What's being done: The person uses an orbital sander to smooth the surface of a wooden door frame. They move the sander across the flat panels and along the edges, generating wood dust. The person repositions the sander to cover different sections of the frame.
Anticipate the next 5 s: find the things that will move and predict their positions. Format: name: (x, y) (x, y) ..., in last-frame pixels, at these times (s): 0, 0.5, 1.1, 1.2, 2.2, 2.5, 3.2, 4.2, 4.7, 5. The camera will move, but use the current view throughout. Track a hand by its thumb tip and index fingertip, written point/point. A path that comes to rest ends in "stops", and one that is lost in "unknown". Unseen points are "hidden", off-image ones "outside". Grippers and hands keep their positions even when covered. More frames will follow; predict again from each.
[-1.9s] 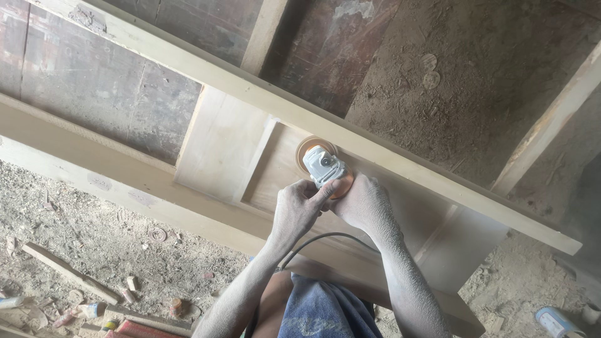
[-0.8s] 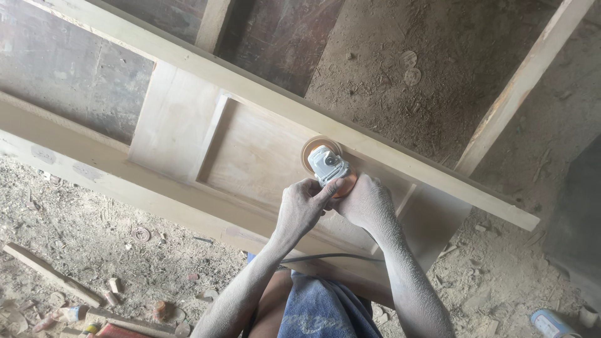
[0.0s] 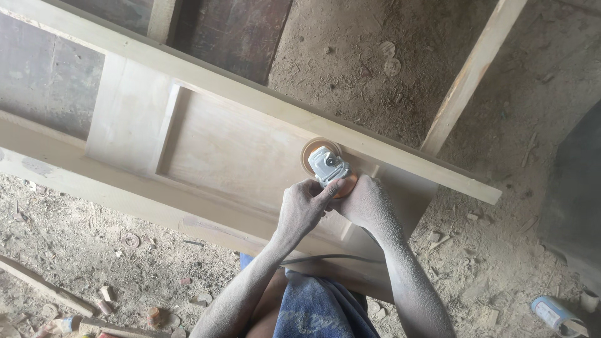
orange and silver disc sander: (332, 172) (340, 176) (285, 152) (289, 153) (366, 186) (379, 191) (397, 199) (415, 216) (364, 226) (358, 231)
black power cord: (315, 258) (322, 264) (293, 257) (294, 257) (362, 273) (368, 276) (386, 280) (401, 284) (403, 287) (403, 290)
left hand: (340, 182)/(327, 195) (347, 187)/(332, 198) (289, 162)/(282, 176) (294, 164)/(287, 177) (377, 198)/(360, 210) (389, 204)/(370, 216) (409, 214)/(386, 226) (426, 238)/(402, 236) (373, 293)/(353, 274) (369, 310)/(354, 288)
right hand: (325, 206)/(345, 192) (331, 211)/(353, 192) (283, 187)/(310, 161) (288, 185)/(311, 164) (359, 217)/(376, 205) (369, 221)/(389, 203) (384, 227)/(405, 221) (403, 240)/(415, 236) (365, 253)/(375, 228) (360, 256)/(371, 233)

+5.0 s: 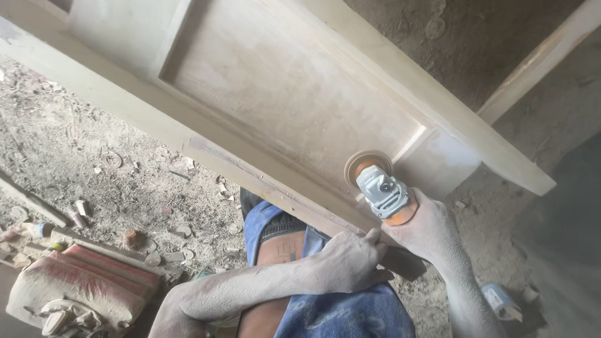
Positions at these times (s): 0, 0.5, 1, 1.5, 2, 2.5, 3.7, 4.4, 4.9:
orange and silver disc sander: (388, 197) (424, 208) (393, 216) (391, 222) (387, 220) (379, 214) (324, 182) (280, 154) (243, 129)
black power cord: (429, 268) (429, 274) (426, 278) (430, 282) (426, 277) (414, 272) (355, 244) (311, 217) (275, 194)
left hand: (387, 281)/(372, 255) (370, 268)/(380, 258) (399, 272)/(382, 266) (395, 239)/(381, 262) (395, 241)/(382, 257) (387, 234)/(372, 251) (330, 201)/(317, 220) (283, 172)/(275, 195) (243, 147)/(239, 172)
right hand: (386, 224)/(401, 202) (420, 236)/(434, 206) (395, 246)/(410, 219) (391, 244)/(407, 224) (387, 238)/(406, 222) (380, 233)/(398, 216) (321, 210)/(346, 189) (281, 178)/(306, 161) (244, 154)/(272, 138)

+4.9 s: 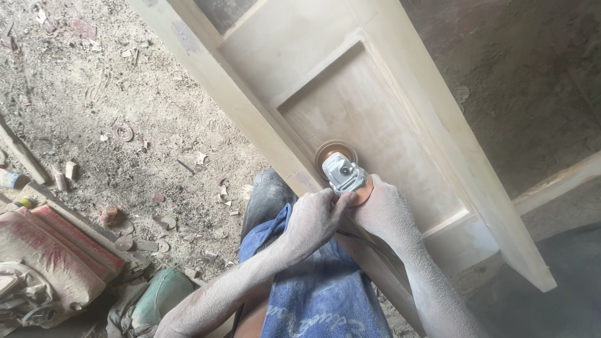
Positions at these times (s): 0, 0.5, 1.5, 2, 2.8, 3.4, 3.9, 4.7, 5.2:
orange and silver disc sander: (348, 178) (323, 147) (281, 89) (254, 47) (291, 91) (343, 83) (364, 184) (275, 204) (313, 239)
black power cord: (362, 239) (331, 207) (287, 153) (271, 123) (281, 173) (306, 214) (313, 280) (263, 281) (236, 282)
left hand: (351, 196)/(332, 211) (325, 162)/(309, 181) (280, 102)/(273, 125) (249, 56)/(248, 80) (276, 148)/(268, 165) (299, 192)/(284, 206) (311, 256)/(294, 262) (257, 214)/(240, 215) (291, 253)/(280, 241)
right hand: (345, 200)/(366, 191) (326, 168)/(345, 160) (279, 115)/(305, 105) (255, 79)/(280, 63) (285, 124)/(310, 105) (334, 115)/(357, 98) (348, 220)/(370, 197) (243, 228)/(274, 215) (286, 248)/(301, 242)

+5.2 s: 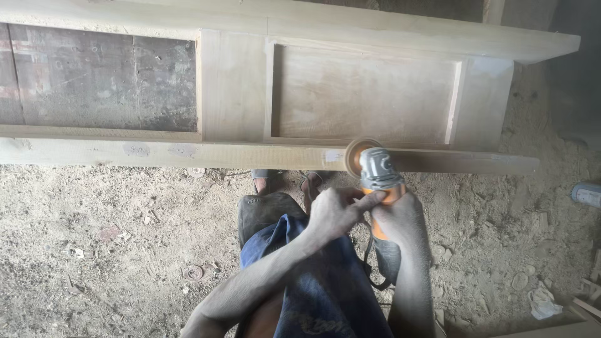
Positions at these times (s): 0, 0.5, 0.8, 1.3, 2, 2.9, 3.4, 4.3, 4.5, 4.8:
orange and silver disc sander: (382, 180) (347, 180) (347, 177) (401, 181) (398, 177) (483, 188) (534, 188) (543, 191) (541, 189) (472, 188)
black power cord: (367, 261) (356, 264) (355, 263) (391, 257) (362, 249) (412, 253) (450, 262) (452, 258) (452, 258) (438, 263)
left hand: (378, 199)/(364, 204) (346, 197)/(340, 199) (346, 193)/(339, 211) (401, 197)/(386, 211) (354, 225)/(333, 234) (406, 242)/(393, 242) (442, 259)/(424, 254) (444, 255)/(433, 252) (443, 253)/(433, 250) (427, 247)/(416, 244)
right hand: (373, 206)/(378, 193) (345, 207)/(351, 191) (339, 206)/(350, 188) (392, 205)/(401, 195) (383, 199)/(396, 188) (464, 205)/(471, 198) (512, 200)/(525, 198) (524, 204)/(529, 198) (521, 203)/(527, 198) (462, 210)/(468, 197)

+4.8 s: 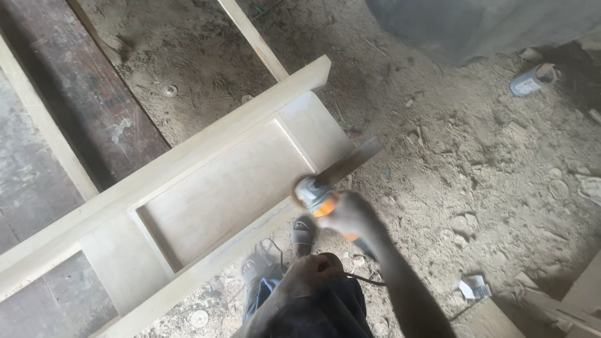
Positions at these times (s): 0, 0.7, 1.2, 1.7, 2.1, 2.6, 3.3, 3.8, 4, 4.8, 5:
orange and silver disc sander: (322, 203) (375, 167) (381, 160) (306, 212) (219, 274) (129, 335) (226, 272) outside outside outside (158, 335)
black power cord: (355, 276) (369, 267) (373, 257) (305, 305) outside outside outside outside outside outside outside
left hand: (333, 270)/(330, 271) (356, 267)/(345, 274) (363, 254)/(356, 259) (293, 293)/(296, 296) outside outside outside outside outside outside outside
right hand: (325, 225)/(329, 209) (371, 189)/(376, 175) (374, 181)/(378, 172) (301, 238)/(315, 222) (217, 304)/(227, 278) outside/(149, 337) (226, 301)/(239, 277) outside outside outside outside/(172, 333)

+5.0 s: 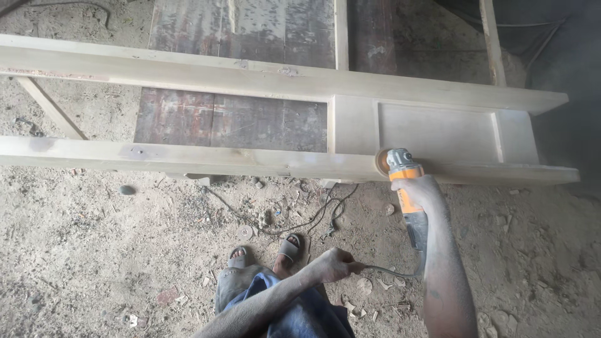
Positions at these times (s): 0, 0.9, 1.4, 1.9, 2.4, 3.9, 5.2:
orange and silver disc sander: (406, 174) (342, 168) (191, 157) (185, 162) (325, 173) (79, 155) outside
black power cord: (376, 268) (330, 256) (202, 238) (195, 250) (288, 274) (68, 242) outside
left hand: (362, 266)/(355, 269) (318, 257)/(318, 262) (194, 243)/(201, 244) (179, 254)/(188, 256) (275, 275)/(278, 279) (42, 244)/(61, 248) outside
right hand: (394, 188)/(403, 181) (332, 187)/(344, 179) (181, 174)/(200, 161) (175, 184)/(195, 174) (313, 190)/(330, 183) (61, 179)/(93, 169) outside/(3, 162)

